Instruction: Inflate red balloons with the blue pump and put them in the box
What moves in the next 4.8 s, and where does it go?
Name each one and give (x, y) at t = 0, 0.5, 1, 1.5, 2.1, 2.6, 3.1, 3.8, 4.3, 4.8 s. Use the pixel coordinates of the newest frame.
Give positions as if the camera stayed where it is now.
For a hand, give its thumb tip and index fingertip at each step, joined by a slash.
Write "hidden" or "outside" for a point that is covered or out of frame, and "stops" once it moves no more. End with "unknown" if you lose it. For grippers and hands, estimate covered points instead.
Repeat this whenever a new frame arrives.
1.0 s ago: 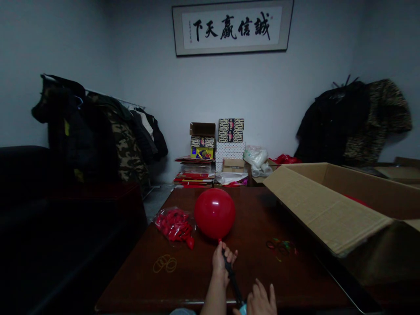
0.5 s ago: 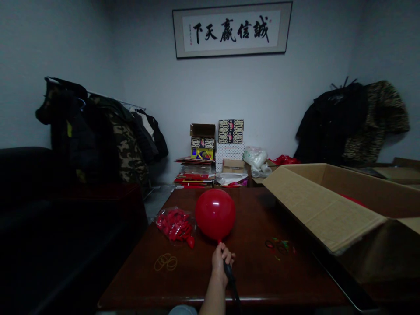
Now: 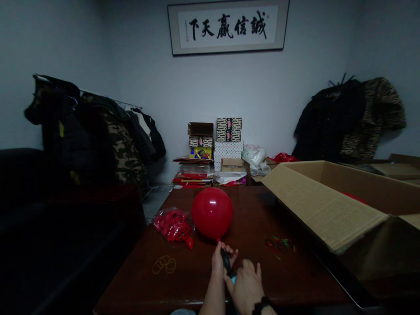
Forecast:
blue hand pump: (234, 280) (242, 306) (235, 290) (239, 292) (235, 291) (235, 292) (240, 299) (240, 300) (237, 290) (244, 286)
left hand: (221, 240)/(223, 248) (221, 240)/(223, 250) (221, 240)/(222, 250) (222, 239)/(223, 248) (220, 239)/(223, 249) (223, 239)/(225, 249) (223, 238)/(225, 248) (221, 239)/(222, 250) (221, 242)/(221, 251) (228, 249)/(229, 257)
right hand: (229, 273)/(236, 273) (243, 302)/(246, 295) unknown

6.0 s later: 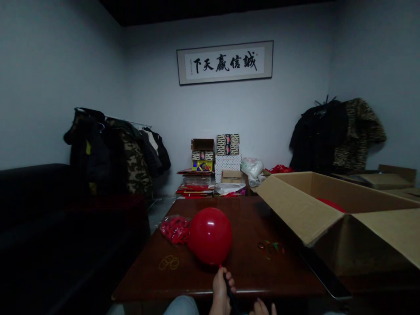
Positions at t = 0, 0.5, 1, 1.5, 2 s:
inflated red balloon: (210, 236) (205, 231) (215, 228) (204, 231) (206, 231)
blue hand pump: (232, 299) (245, 303) (239, 293) (241, 297) (242, 291)
left hand: (225, 265)/(225, 272) (227, 250)/(226, 255) (225, 252)/(226, 257) (221, 249)/(222, 254) (225, 250)/(226, 255)

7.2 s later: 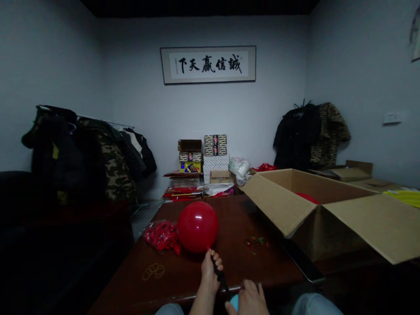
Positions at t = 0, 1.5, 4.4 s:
blue hand pump: (234, 301) (233, 296) (235, 287)
left hand: (212, 247)/(212, 254) (214, 244)/(214, 252) (216, 239)/(217, 246)

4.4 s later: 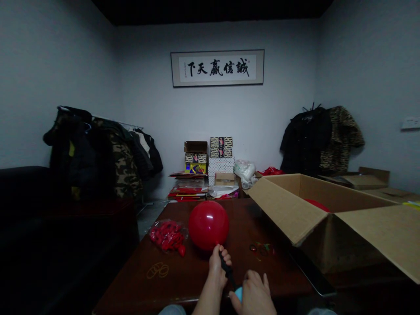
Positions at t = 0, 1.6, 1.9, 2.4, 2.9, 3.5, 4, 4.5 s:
inflated red balloon: (209, 227) (217, 224) (219, 225) (211, 223) (210, 225) (213, 224) (209, 224) (214, 224)
blue hand pump: (239, 294) (238, 283) (235, 289) (238, 301) (246, 309) (234, 284) (239, 298) (241, 291)
left hand: (220, 242)/(221, 250) (226, 244)/(227, 253) (224, 247)/(226, 257) (221, 244)/(221, 251) (221, 242)/(222, 249) (220, 243)/(221, 251) (221, 243)/(219, 251) (223, 243)/(223, 251)
right hand: (234, 290)/(240, 284) (234, 277)/(241, 276) (230, 282)/(238, 284) unknown

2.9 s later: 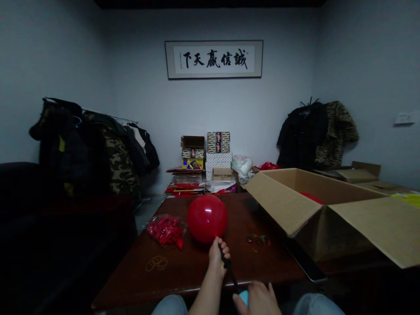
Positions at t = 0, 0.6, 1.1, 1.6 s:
blue hand pump: (243, 297) (231, 275) (236, 287) (238, 281)

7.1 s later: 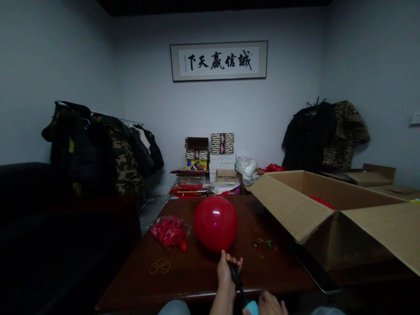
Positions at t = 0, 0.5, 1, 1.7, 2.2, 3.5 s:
inflated red balloon: (216, 224) (217, 222) (205, 223) (208, 223) (210, 221) (218, 240)
blue hand pump: (250, 306) (248, 303) (248, 288) (249, 272) (240, 252) (261, 256)
left hand: (224, 249)/(227, 260) (222, 246)/(223, 253) (214, 235)/(217, 244) (216, 245)/(218, 258) (214, 241)/(219, 253) (208, 243)/(213, 241)

